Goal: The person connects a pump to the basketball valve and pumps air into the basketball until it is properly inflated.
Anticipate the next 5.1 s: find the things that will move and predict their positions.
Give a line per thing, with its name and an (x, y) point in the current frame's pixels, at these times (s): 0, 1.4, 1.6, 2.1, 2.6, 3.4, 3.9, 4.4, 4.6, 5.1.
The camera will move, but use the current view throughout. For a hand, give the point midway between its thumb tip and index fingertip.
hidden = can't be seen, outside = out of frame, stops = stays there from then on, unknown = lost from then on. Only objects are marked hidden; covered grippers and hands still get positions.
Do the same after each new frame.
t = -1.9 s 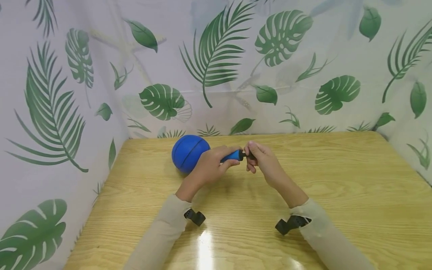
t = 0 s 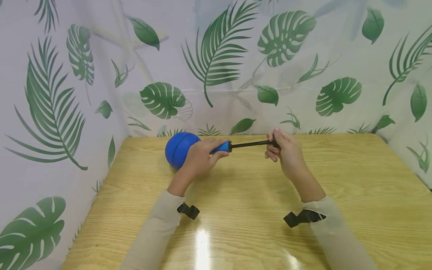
blue and black hand pump: (221, 148) (223, 147) (224, 148) (230, 152) (228, 151) (225, 149) (230, 153) (221, 148) (224, 150) (230, 154)
left hand: (234, 146) (235, 144) (237, 144) (242, 149) (239, 148) (239, 146) (241, 149) (234, 144) (237, 146) (242, 152)
right hand: (274, 135) (273, 133) (274, 132) (252, 144) (258, 141) (260, 139) (253, 144) (273, 134) (267, 137) (250, 148)

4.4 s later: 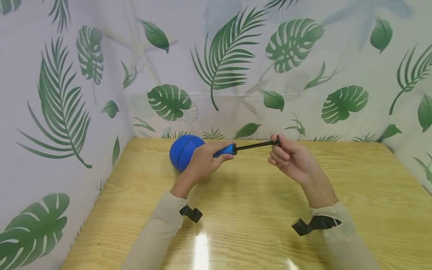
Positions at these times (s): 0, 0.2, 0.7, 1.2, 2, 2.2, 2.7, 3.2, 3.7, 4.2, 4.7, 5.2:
blue and black hand pump: (226, 151) (229, 153) (235, 158) (226, 151) (235, 157) (234, 156) (226, 151) (235, 158) (226, 150) (231, 154) (236, 158) (225, 150)
left hand: (239, 148) (242, 150) (247, 155) (239, 148) (247, 155) (245, 153) (239, 149) (247, 155) (239, 148) (244, 151) (248, 155) (238, 147)
right hand: (279, 138) (272, 141) (255, 152) (280, 139) (254, 151) (258, 148) (275, 140) (255, 151) (273, 141) (270, 143) (255, 151) (277, 139)

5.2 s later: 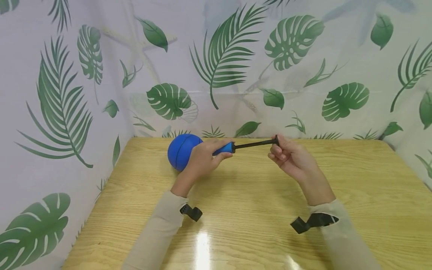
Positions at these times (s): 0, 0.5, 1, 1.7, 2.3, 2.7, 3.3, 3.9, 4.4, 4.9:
blue and black hand pump: (225, 149) (233, 154) (236, 156) (231, 152) (236, 156) (227, 150) (234, 155) (236, 156) (227, 150) (232, 155)
left hand: (238, 146) (245, 151) (247, 153) (243, 150) (249, 154) (240, 147) (247, 152) (247, 153) (239, 148) (245, 153)
right hand: (277, 137) (267, 143) (258, 148) (273, 140) (256, 149) (274, 139) (263, 145) (256, 149) (276, 139) (261, 146)

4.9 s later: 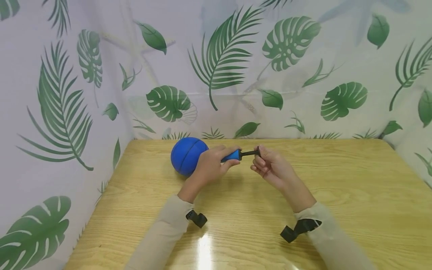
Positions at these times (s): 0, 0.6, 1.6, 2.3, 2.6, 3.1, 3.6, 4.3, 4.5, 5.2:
right hand: (260, 146) (255, 149) (256, 149) (274, 138) (273, 138) (258, 148) (264, 144) (277, 137) (272, 140) (262, 146)

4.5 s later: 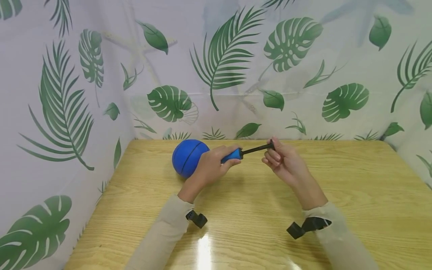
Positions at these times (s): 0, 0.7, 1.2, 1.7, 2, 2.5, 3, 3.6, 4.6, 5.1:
right hand: (273, 140) (262, 146) (277, 138) (264, 146) (258, 150) (264, 146) (274, 140) (258, 150) (260, 149) (264, 146)

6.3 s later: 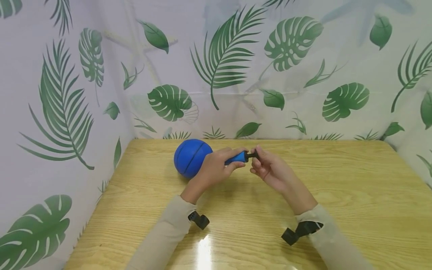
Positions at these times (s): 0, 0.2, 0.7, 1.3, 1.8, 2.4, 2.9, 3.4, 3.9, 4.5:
blue and black hand pump: (238, 158) (234, 155) (233, 154) (237, 157) (233, 154) (237, 158) (229, 151) (236, 158) (228, 151) (233, 155)
left hand: (249, 154) (245, 151) (245, 151) (248, 153) (245, 151) (249, 155) (241, 148) (248, 155) (241, 149) (247, 152)
right hand: (259, 148) (269, 142) (271, 141) (265, 145) (277, 137) (258, 149) (283, 135) (260, 149) (273, 139) (264, 146)

